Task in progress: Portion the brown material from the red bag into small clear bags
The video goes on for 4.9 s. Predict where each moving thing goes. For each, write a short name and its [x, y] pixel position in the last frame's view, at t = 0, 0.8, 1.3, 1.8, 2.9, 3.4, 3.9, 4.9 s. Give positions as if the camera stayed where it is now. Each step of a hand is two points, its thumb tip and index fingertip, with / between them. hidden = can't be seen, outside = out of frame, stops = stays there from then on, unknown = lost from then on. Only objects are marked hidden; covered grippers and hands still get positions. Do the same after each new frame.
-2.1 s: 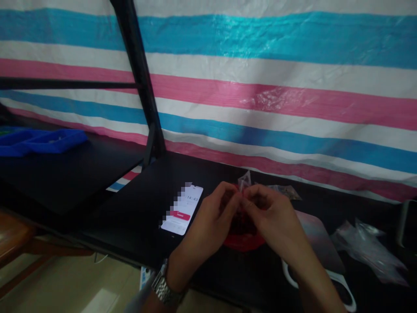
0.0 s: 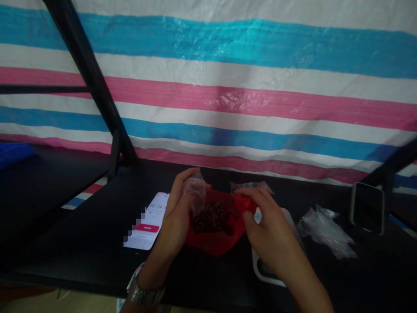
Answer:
small clear zip bag: [196, 192] [191, 198] [291, 171] [316, 219] hidden hidden hidden hidden
small clear zip bag: [241, 188] [241, 188] [241, 188] [241, 188] [242, 188] [218, 172] [194, 193] [198, 198]
left hand: [198, 193]/[197, 170] [187, 188]/[193, 176] unknown
right hand: [248, 210]/[232, 193] [198, 218]/[195, 209] [314, 190]/[302, 185] [327, 226]/[313, 219] [243, 184]/[248, 180] [213, 182]/[221, 187] [196, 209]/[209, 214] [205, 200]/[202, 208]

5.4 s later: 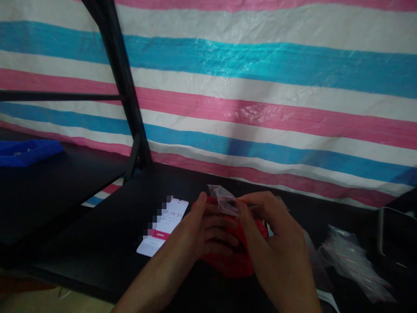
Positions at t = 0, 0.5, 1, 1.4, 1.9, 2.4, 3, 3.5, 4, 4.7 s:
small clear zip bag: [223, 199] [207, 203] [220, 203] [223, 208] [222, 214] [216, 206] [217, 212] [351, 248] [349, 252] hidden
red plastic bag of brown material: [232, 243] [223, 239] [234, 238] [237, 238] [237, 237] [233, 237] [231, 240] stops
left hand: [217, 194]/[232, 214] [213, 191]/[203, 184] [229, 205]/[217, 183] [231, 206]/[220, 186] [229, 213]/[217, 188] [224, 205]/[206, 177] unknown
right hand: [240, 205]/[234, 209] [234, 226]/[227, 215] [263, 207]/[257, 200] [268, 209]/[259, 202] [269, 210]/[258, 201] [269, 211]/[258, 200] [217, 228]/[216, 211] [357, 248]/[343, 239] [359, 248]/[339, 234] unknown

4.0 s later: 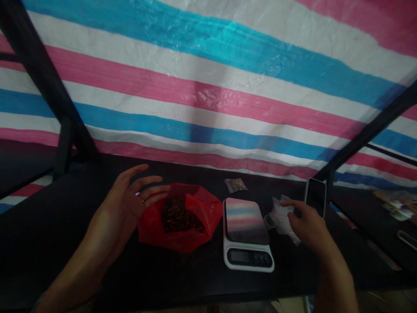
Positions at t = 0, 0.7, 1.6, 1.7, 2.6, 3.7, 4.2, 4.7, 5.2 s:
small clear zip bag: [236, 185] hidden [179, 191] [179, 188] [165, 191] [177, 195] [172, 194] [178, 199] [175, 196]
red plastic bag of brown material: [180, 217] [180, 217] [180, 217] [180, 217] [183, 221] [189, 220] [187, 220] [187, 221] [182, 221]
left hand: [139, 168]/[148, 166] [152, 175]/[162, 178] [177, 199]/[171, 213] [175, 198]/[168, 211] [167, 186]/[160, 168] [178, 187]/[178, 175] [175, 206]/[171, 179] [180, 219]/[183, 183] [186, 206]/[174, 180]

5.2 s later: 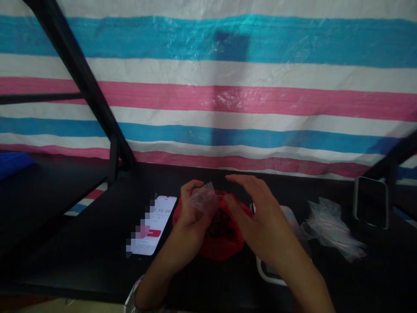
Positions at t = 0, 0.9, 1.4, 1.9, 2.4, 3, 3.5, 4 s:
small clear zip bag: [204, 200] [214, 202] [212, 201] [212, 203] [211, 195] [276, 209] [312, 217] [330, 221]
left hand: [215, 210]/[201, 185] [205, 209]/[220, 195] [200, 203]/[213, 193] [207, 193]/[212, 193] [202, 197]/[205, 193] [175, 185]/[176, 181] [169, 186]/[169, 181] [168, 191]/[168, 184]
right hand: [228, 195]/[223, 181] [226, 191]/[220, 188] [227, 194]/[220, 195] [226, 193]/[220, 197] [224, 192]/[220, 182] unknown

